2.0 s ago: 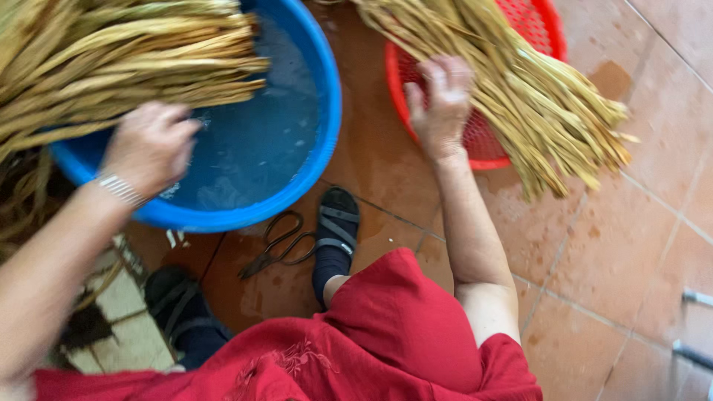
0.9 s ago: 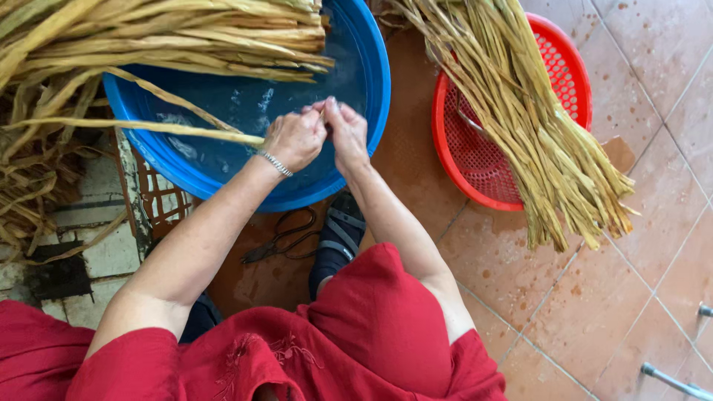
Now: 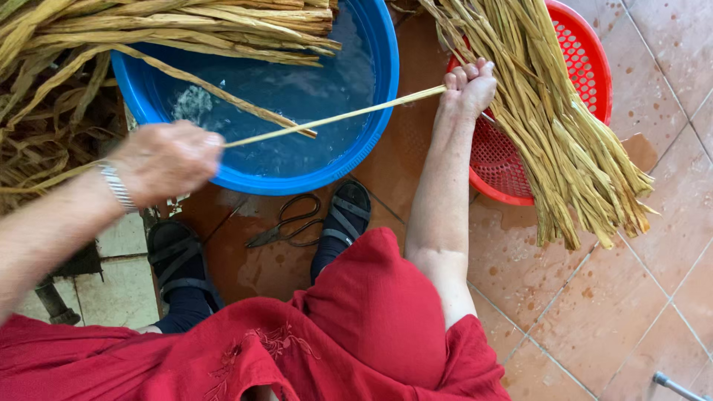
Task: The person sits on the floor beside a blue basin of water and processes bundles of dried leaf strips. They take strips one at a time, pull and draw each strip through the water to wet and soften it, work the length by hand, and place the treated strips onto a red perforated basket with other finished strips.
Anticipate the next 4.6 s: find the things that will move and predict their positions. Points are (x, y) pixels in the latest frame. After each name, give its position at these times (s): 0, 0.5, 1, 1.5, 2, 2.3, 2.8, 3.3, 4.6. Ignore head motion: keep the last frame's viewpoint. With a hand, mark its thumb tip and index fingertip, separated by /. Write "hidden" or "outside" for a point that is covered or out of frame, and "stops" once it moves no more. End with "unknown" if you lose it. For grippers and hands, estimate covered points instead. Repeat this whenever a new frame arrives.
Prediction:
bunch of dried leaf strips: (262, 138) (259, 154) (262, 179) (287, 115) (331, 148) (320, 134) (273, 151) (276, 158) (301, 160)
left hand: (210, 146)/(198, 156) (283, 124)/(286, 102) (341, 95)/(338, 108) (345, 112)/(337, 110) (292, 145)/(286, 149) (207, 132)/(200, 141) (205, 90)/(202, 79) (278, 95)/(276, 97) (327, 108)/(322, 113)
right hand: (500, 58)/(484, 58) (372, 80)/(356, 82) (346, 92)/(340, 94) (375, 73)/(365, 74) (494, 71)/(485, 64) (527, 72)/(521, 65) (337, 81)/(346, 63) (338, 77)/(336, 83) (343, 75)/(338, 85)

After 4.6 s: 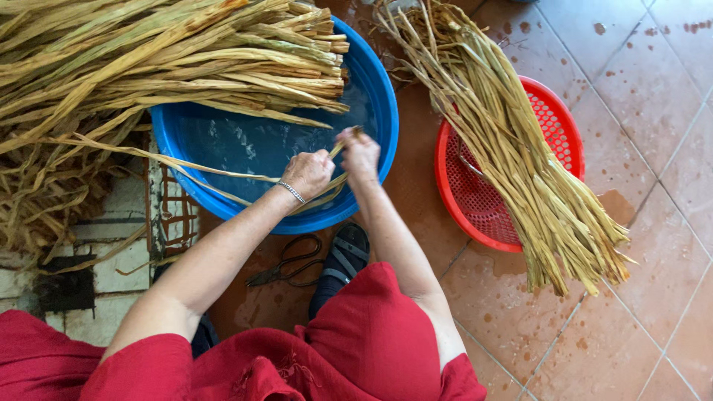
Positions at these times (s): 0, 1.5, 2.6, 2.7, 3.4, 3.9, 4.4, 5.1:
bunch of dried leaf strips: (303, 203) (280, 210) (318, 176) (315, 175) (295, 174) (279, 200) (283, 211) (248, 197)
left hand: (330, 157)/(325, 161) (311, 144)/(306, 141) (279, 177)/(269, 175) (269, 176)/(259, 177) (187, 149)/(174, 141) (210, 64)/(205, 60) (294, 167)/(288, 163) (335, 152)/(329, 156)
right hand: (346, 129)/(341, 137) (324, 140)/(327, 148) (444, 111)/(442, 119) (447, 111)/(446, 116) (418, 102)/(420, 103) (356, 124)/(358, 123) (316, 142)/(320, 145) (350, 121)/(346, 123)

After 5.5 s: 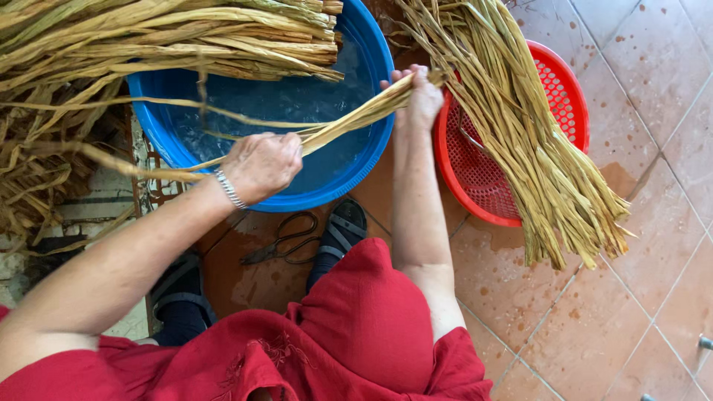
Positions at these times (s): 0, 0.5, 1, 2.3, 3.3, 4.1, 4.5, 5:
bunch of dried leaf strips: (317, 136) (304, 135) (259, 165) (225, 175) (311, 160) (323, 130) (325, 134) (369, 110)
left hand: (300, 149)/(289, 151) (222, 159)/(212, 161) (176, 48)/(170, 44) (318, 122)/(310, 123) (348, 119)/(345, 136) (218, 156)/(208, 158) (337, 188)/(330, 87) (327, 124)/(331, 110)
right hand: (423, 65)/(411, 66) (484, 84)/(475, 79) (316, 115)/(311, 111) (319, 106)/(321, 115) (391, 66)/(389, 70) (500, 69)/(493, 70) (438, 58)/(430, 61) (619, 12)/(583, 45)

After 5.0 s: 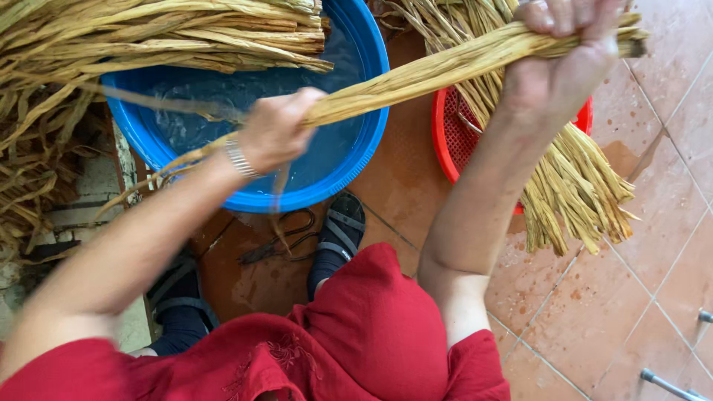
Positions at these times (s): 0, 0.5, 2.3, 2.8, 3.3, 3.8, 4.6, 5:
bunch of dried leaf strips: (362, 98) (288, 118) (518, 113) (522, 125) (523, 113) stops
left hand: (319, 116)/(322, 101) (216, 128)/(186, 113) (306, 15)/outside unknown
right hand: outside/(587, 21) (400, 48)/(392, 54) (611, 189)/(599, 183) (607, 199)/(608, 206) (608, 184)/(641, 194) (346, 125)/(345, 99) (300, 100)/(296, 102) (293, 97)/(288, 99)

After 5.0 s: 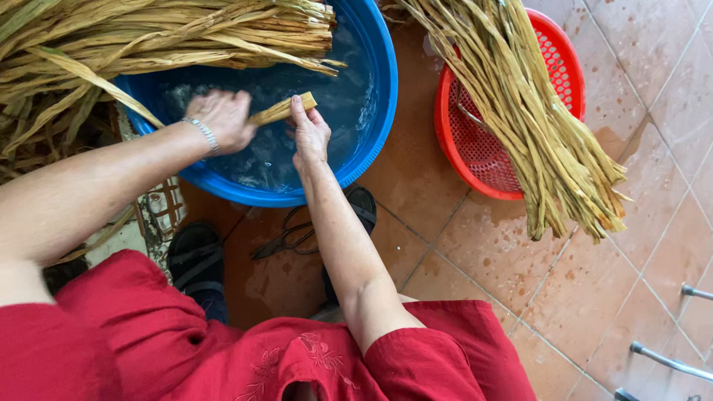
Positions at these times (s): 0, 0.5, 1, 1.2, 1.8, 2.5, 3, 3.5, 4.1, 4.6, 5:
small bunch of dried leaf strips: (167, 129) (157, 133) (207, 101) (251, 121) (295, 123) (280, 121) (214, 136) (240, 145) (222, 169) (194, 130) (211, 114)
left hand: (252, 131)/(239, 114) (300, 113)/(293, 120) (309, 122)/(297, 123) (291, 127)/(279, 126) (273, 137)/(260, 138) (95, 166)/(85, 168) (193, 70)/(192, 59) (216, 152)/(218, 153) (286, 108)/(282, 114) (298, 122)/(288, 124) (297, 122)/(285, 122)
right hand: (294, 92)/(288, 95) (310, 85)/(289, 84) (393, 47)/(384, 51) (444, 43)/(440, 40) (520, 22)/(515, 15) (527, 59)/(518, 51) (302, 88)/(300, 85) (310, 87)/(304, 92) (291, 89)/(282, 92) (338, 75)/(333, 76) (418, 56)/(407, 55)

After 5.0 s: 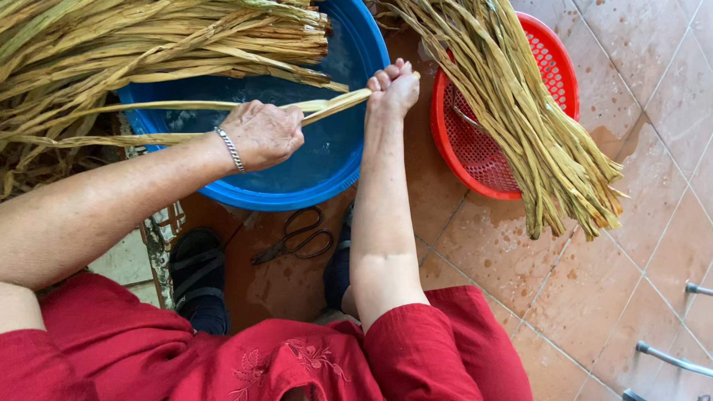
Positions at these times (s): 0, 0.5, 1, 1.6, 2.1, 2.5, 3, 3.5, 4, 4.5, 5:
small bunch of dried leaf strips: (212, 123) (276, 133) (295, 133) (251, 163) (250, 179) (252, 168) (273, 169) (276, 112) (320, 126) (302, 103) (245, 111)
left hand: (296, 128)/(284, 128) (236, 158)/(224, 158) (175, 154)/(168, 145) (220, 149)/(220, 145) (230, 153)/(236, 145) (254, 80)/(256, 54) (361, 82)/(351, 76) (360, 128)/(353, 125) (299, 150)/(289, 150) (215, 133)/(222, 127) (221, 116)/(224, 110)
right hand: (413, 60)/(403, 60) (480, 60)/(474, 51) (549, 71)/(535, 68) (348, 66)/(351, 68) (315, 69)/(320, 81) (368, 80)/(365, 79) (385, 66)/(375, 59) (454, 70)/(445, 74) (504, 68)/(500, 73) (492, 43)/(488, 41) (253, 116)/(258, 118)

